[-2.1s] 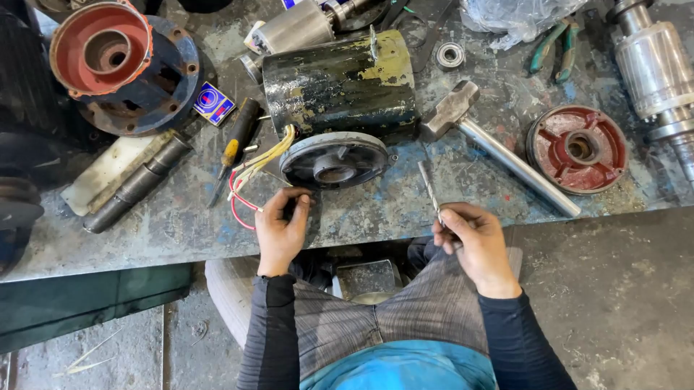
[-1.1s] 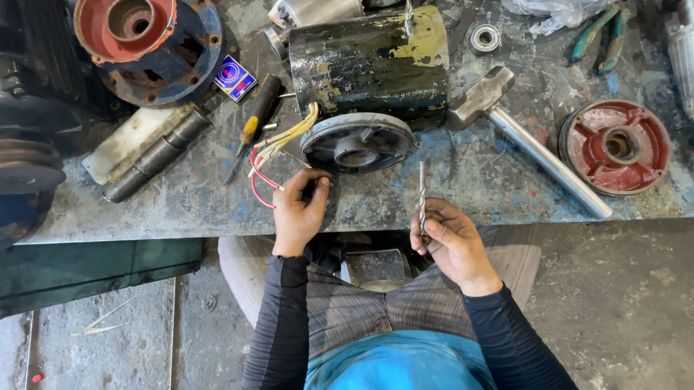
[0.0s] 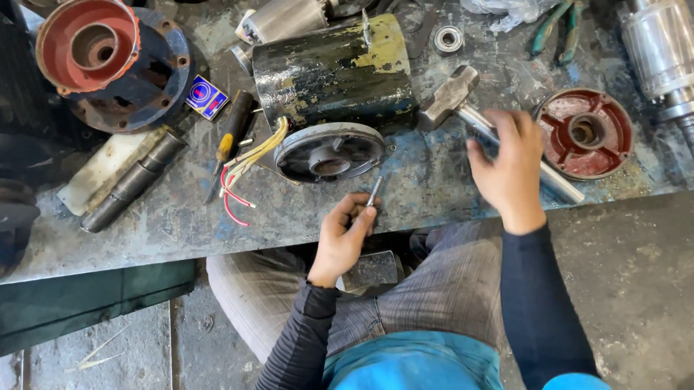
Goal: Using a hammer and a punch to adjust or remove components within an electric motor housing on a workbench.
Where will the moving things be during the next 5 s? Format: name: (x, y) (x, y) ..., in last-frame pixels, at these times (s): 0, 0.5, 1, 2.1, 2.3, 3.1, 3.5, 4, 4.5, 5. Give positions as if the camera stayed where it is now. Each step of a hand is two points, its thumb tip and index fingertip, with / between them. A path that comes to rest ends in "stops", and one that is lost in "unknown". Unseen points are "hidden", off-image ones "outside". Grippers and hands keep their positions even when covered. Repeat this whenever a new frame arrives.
steel sledge hammer: (490, 132) (479, 160) (462, 205) (464, 195) (479, 181) (475, 169) stops
thin steel drill bit punch: (372, 197) (363, 197) (361, 196) (361, 201) (355, 205) (256, 194) (265, 191) (266, 189) (277, 195) (279, 194)
left hand: (370, 209)/(378, 202) (361, 211)/(373, 207) (360, 213)/(372, 193) (360, 215)/(372, 208) (354, 210)/(366, 214) (263, 198)/(274, 184) (274, 186)/(277, 176) (277, 188)/(281, 178) (289, 188)/(291, 181) (293, 188)/(293, 181)
right hand: (471, 144)/(486, 118) (438, 147)/(459, 141) (486, 152)/(431, 168) (437, 168)/(444, 156) (453, 159)/(468, 107) (463, 152)/(471, 134) (381, 166)/(388, 147) (387, 161)/(386, 149) (390, 162)/(397, 144) (387, 160)/(397, 143)

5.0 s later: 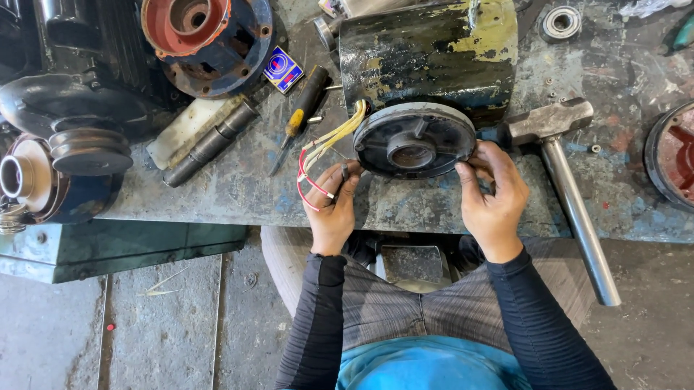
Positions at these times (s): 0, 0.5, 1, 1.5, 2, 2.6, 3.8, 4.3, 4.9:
thin steel drill bit punch: (342, 180) (334, 173) (375, 153) (390, 159) (398, 144) (400, 148) (414, 143) stops
left hand: (357, 175)/(357, 168) (350, 175)/(352, 162) (399, 155)/(387, 136) (408, 157)/(401, 141) (418, 153)/(406, 134) (418, 150)/(412, 142) stops
right hand: (463, 159)/(479, 142) (464, 163)/(481, 141) (467, 163)/(478, 147) (470, 163)/(479, 147) (471, 162)/(480, 147) (469, 164)/(479, 151) (414, 138)/(417, 128) stops

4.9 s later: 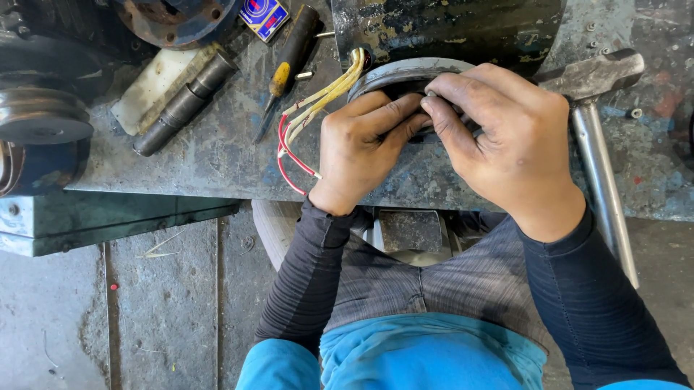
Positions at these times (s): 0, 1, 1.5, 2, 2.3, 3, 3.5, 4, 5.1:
steel sledge hammer: (595, 152) (592, 140) (606, 154) (575, 14) (590, 39) (585, 188) stops
thin steel drill bit punch: (427, 100) (429, 101) (427, 100) (425, 100) (423, 102) (371, 130) (391, 114) (386, 111) (402, 110)
left hand: (424, 115)/(420, 98) (427, 118)/(420, 102) (424, 119)/(418, 101) (421, 122)/(416, 106) (416, 122)/(412, 102) (386, 131)/(388, 124) (403, 127)/(389, 123) (402, 120)/(396, 104) (413, 117)/(404, 102)
right hand: (428, 100)/(432, 86) (561, 137)/(616, 107) (583, 139)/(603, 115) (558, 62)/(539, 37) (560, 77)/(564, 107) (586, 163)/(588, 170) (586, 159)/(580, 159) (584, 159)/(587, 167) (587, 157)/(584, 162)

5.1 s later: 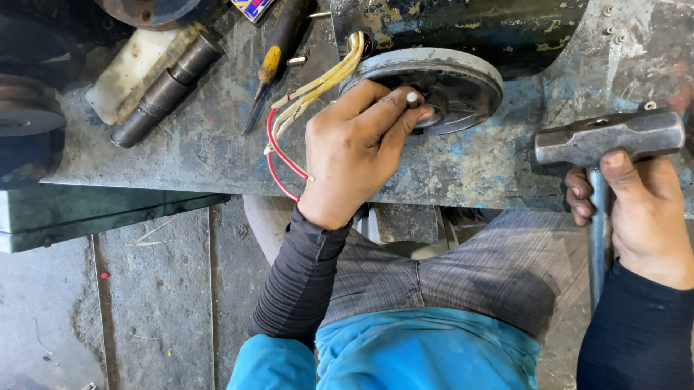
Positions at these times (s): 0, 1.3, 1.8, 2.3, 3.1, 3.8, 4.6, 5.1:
steel sledge hammer: (602, 182) (508, 52) (690, 153) (629, 176) (631, 174) (643, 150) (658, 117) (603, 148)
thin steel drill bit punch: (413, 101) hidden (377, 110) (394, 113) (410, 100) (417, 95) (402, 112) (352, 112)
round grey motor end cover: (425, 92) (425, 92) (425, 92) (425, 92) (425, 92) (425, 92) (425, 92) (442, 89)
left hand: (426, 109)/(415, 92) (419, 115)/(399, 122) (395, 115)/(393, 109) (412, 116)/(409, 110) (423, 110)/(412, 101) (425, 109)/(412, 103) (414, 120)/(417, 109) (375, 114)/(360, 112)
right hand: (605, 151)/(599, 156) (439, 100)/(480, 19) outside/(664, 151) (660, 141)/(630, 142) (660, 135)/(640, 148) unknown

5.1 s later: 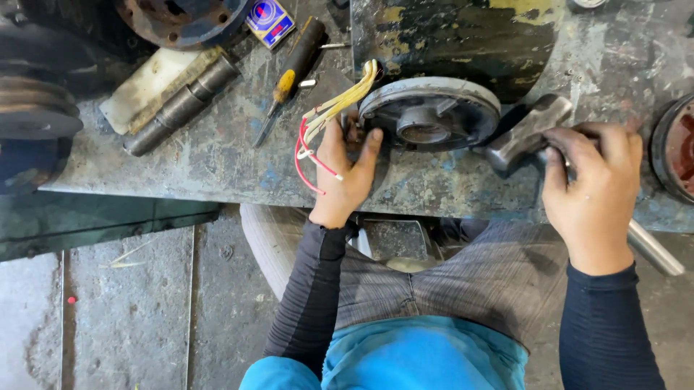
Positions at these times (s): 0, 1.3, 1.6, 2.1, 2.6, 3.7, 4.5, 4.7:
thin steel drill bit punch: (352, 130) (348, 149) (350, 151) (334, 134) (379, 150) (410, 124) (431, 126) (431, 122)
left hand: (373, 132)/(359, 131) (367, 130)/(351, 157) (366, 126)/(356, 153) (368, 126)/(345, 141) (390, 161)/(388, 163) (424, 126)/(422, 117) (436, 129)/(436, 116) (438, 129)/(434, 113)
right hand: (557, 148)/(552, 134) (467, 137)/(492, 139) (465, 136)/(492, 137) (468, 136)/(489, 140) (467, 136)/(492, 141) (467, 139)/(490, 137) (468, 138)/(493, 143) (469, 139)/(494, 146)

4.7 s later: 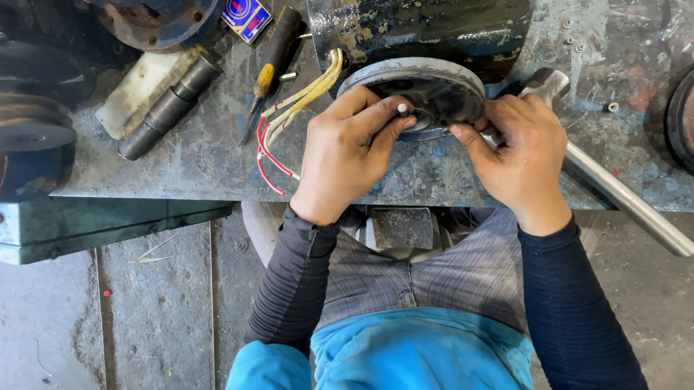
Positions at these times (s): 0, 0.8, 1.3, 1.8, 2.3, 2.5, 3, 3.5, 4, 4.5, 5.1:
steel sledge hammer: (575, 155) (575, 155) (566, 151) (562, 164) (561, 162) (562, 163) (590, 114) (463, 63) (471, 64) (501, 50) (562, 144)
thin steel drill bit punch: (402, 110) (407, 102) (410, 99) (409, 102) (410, 98) (409, 98) (412, 96) hidden hidden hidden (408, 97)
right hand: (452, 124)/(482, 130) (466, 126)/(488, 131) (530, 147)/(556, 118) (525, 153)/(555, 133) (525, 151)/(556, 132) (528, 152)/(562, 122) (539, 145)/(560, 88) (423, 106)/(453, 26) (440, 103)/(459, 18) (454, 117)/(478, 37) (560, 128)/(567, 117)

